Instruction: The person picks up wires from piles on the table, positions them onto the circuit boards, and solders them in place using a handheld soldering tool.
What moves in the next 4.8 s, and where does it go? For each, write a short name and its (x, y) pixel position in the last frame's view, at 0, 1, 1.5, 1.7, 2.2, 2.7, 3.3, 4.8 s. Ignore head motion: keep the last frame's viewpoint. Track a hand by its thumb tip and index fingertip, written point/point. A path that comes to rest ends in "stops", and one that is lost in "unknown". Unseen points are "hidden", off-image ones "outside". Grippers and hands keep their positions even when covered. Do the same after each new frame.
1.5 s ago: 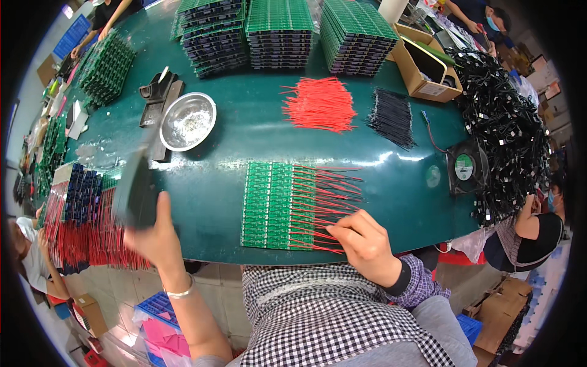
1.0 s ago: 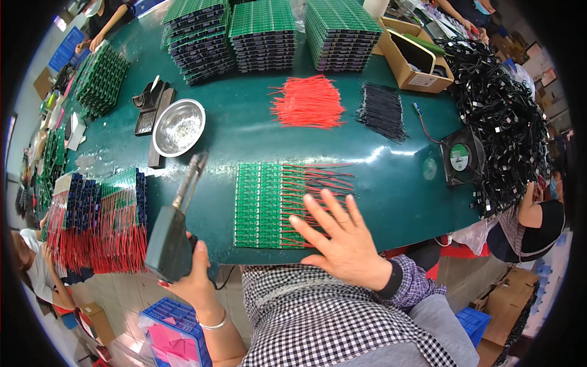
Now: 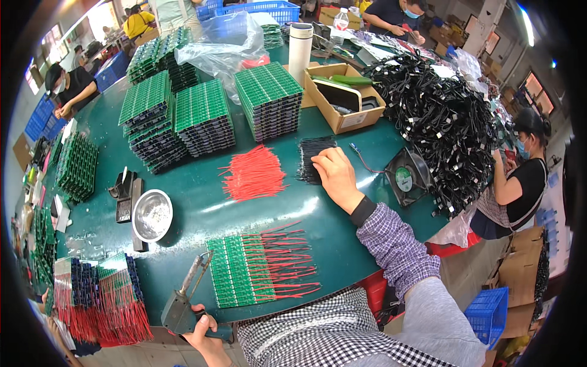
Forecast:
dark green soldering gun: (181, 308) (180, 307) (182, 307) (181, 309) (189, 307) (195, 308) (194, 309) (196, 303)
left hand: (202, 318)/(189, 306) (200, 319)/(184, 303) (203, 319)/(190, 305) (203, 317)/(186, 302) (212, 312)/(191, 296) (216, 311)/(197, 298) (215, 312)/(197, 299) (218, 306)/(199, 292)

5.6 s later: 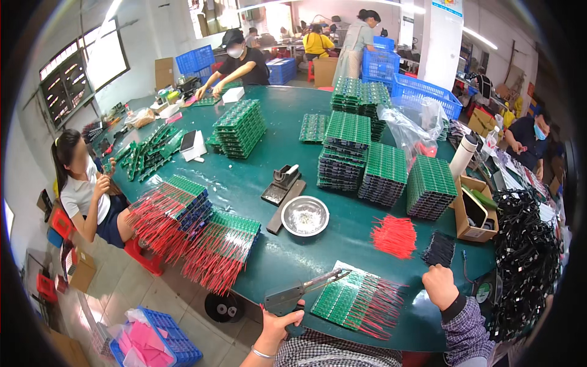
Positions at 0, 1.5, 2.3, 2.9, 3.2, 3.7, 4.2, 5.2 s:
dark green soldering gun: (286, 299) (273, 359) (282, 358) (274, 361) (282, 359) (275, 362) (275, 360) (280, 362)
small bunch of black wires: (431, 266) (348, 316) stops
left hand: (303, 312)/(296, 295) (286, 366)/(276, 358) (291, 366)/(287, 359) stops
right hand: (431, 285)/(430, 284) (356, 327)/(354, 317) (357, 329)/(354, 317) (356, 328)/(354, 316) (356, 329)/(354, 317) stops

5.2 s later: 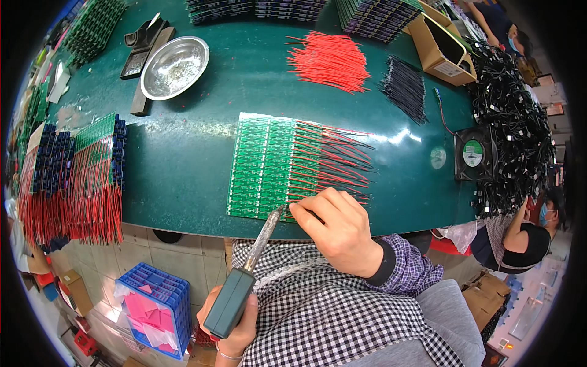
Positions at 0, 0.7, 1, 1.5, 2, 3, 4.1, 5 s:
dark green soldering gun: (234, 293) (228, 299) (228, 298) (233, 296) (237, 295) (229, 301) (232, 304) (211, 294)
small bunch of black wires: (287, 206) (287, 205) (287, 205) (287, 213) (286, 212) (284, 219) (285, 219) (338, 176)
left hand: (251, 298)/(239, 291) (247, 300)/(237, 295) (249, 299)/(235, 292) (249, 300)/(238, 293) (250, 302)/(241, 295) (247, 304)/(234, 296) (248, 304)/(238, 299) (229, 295)/(208, 285)
right hand: (308, 225)/(298, 206) (307, 224)/(300, 206) (307, 223)/(299, 206) (307, 229)/(298, 212) (305, 229)/(296, 212) (305, 234)/(296, 219) (306, 233)/(295, 218) (353, 186)/(352, 178)

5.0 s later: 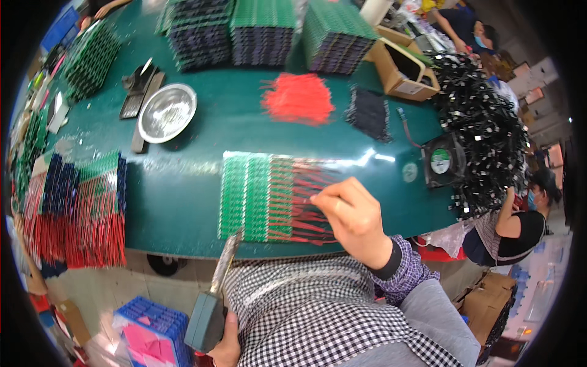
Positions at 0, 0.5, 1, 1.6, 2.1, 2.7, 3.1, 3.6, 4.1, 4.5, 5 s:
dark green soldering gun: (208, 314) (199, 287) (104, 244) (144, 207) (154, 218) (152, 226) (152, 226) (184, 227) (203, 230) (204, 230) (205, 225)
small bunch of black wires: (310, 199) (349, 120) hidden hidden hidden hidden hidden hidden hidden hidden hidden
small bunch of red wires: hidden hidden hidden (294, 102) (293, 106) (266, 116) (268, 113) (253, 162) stops
left hand: (225, 314)/(205, 305) (222, 288)/(203, 276) (132, 217)/(115, 210) (170, 211)/(151, 205) (179, 223)/(157, 213) (180, 230)/(158, 219) (181, 234)/(157, 218) (211, 240)/(190, 224) (226, 244)/(205, 237) (223, 242)/(207, 237) (221, 237)/(210, 230)
right hand: (324, 206)/(321, 200) (355, 130)/(354, 124) (299, 114)/(301, 110) (306, 110)/(301, 103) (306, 115)/(303, 109) (279, 145)/(278, 140) (277, 142)/(276, 137) (268, 168)/(258, 159) (268, 173)/(261, 159) stops

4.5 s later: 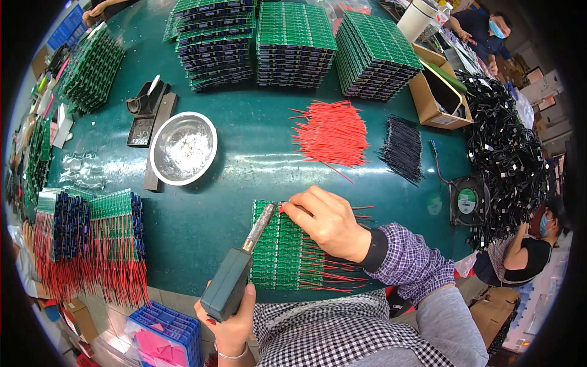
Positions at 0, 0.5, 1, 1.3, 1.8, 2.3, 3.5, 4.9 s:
dark green soldering gun: (231, 276) (234, 274) (227, 280) (225, 282) (229, 283) (234, 281) (226, 290) (229, 289)
small bunch of red wires: (282, 209) (282, 209) (282, 208) (281, 208) (282, 215) (281, 214) (282, 221) (281, 219)
right hand: (298, 218)/(289, 205) (297, 220)/(289, 206) (296, 218)/(290, 207) (297, 219)/(290, 206) (298, 224)/(290, 212) (298, 224)/(290, 211) (297, 231)/(289, 217) (298, 229)/(289, 216)

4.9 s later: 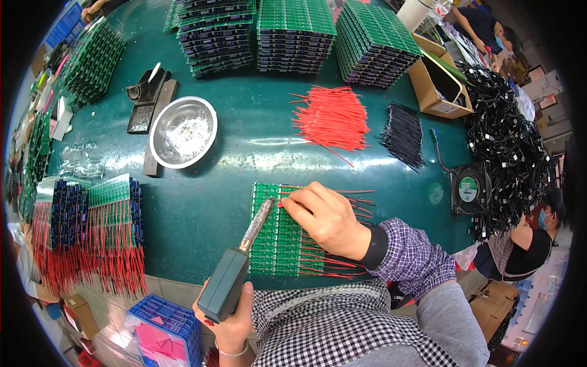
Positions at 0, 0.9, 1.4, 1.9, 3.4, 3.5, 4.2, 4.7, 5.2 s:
dark green soldering gun: (227, 276) (226, 277) (224, 281) (229, 280) (232, 280) (232, 280) (139, 227) (208, 290) (228, 288)
small bunch of red wires: (281, 204) (280, 204) (282, 212) (280, 210) (280, 210) (280, 209) (279, 210) (280, 218) (280, 216)
left hand: (247, 285)/(232, 277) (248, 286)/(229, 280) (248, 288)/(224, 282) (248, 290)/(233, 284) (250, 290)/(234, 283) (250, 290)/(234, 283) (168, 240)/(142, 225) (231, 299)/(204, 281) (247, 296)/(234, 289)
right hand: (298, 214)/(289, 200) (297, 214)/(289, 201) (299, 222)/(290, 207) (299, 222)/(288, 206) (299, 221)/(290, 206) (299, 221)/(290, 206) (296, 218)/(290, 208) (298, 227)/(293, 216) (299, 228)/(288, 213)

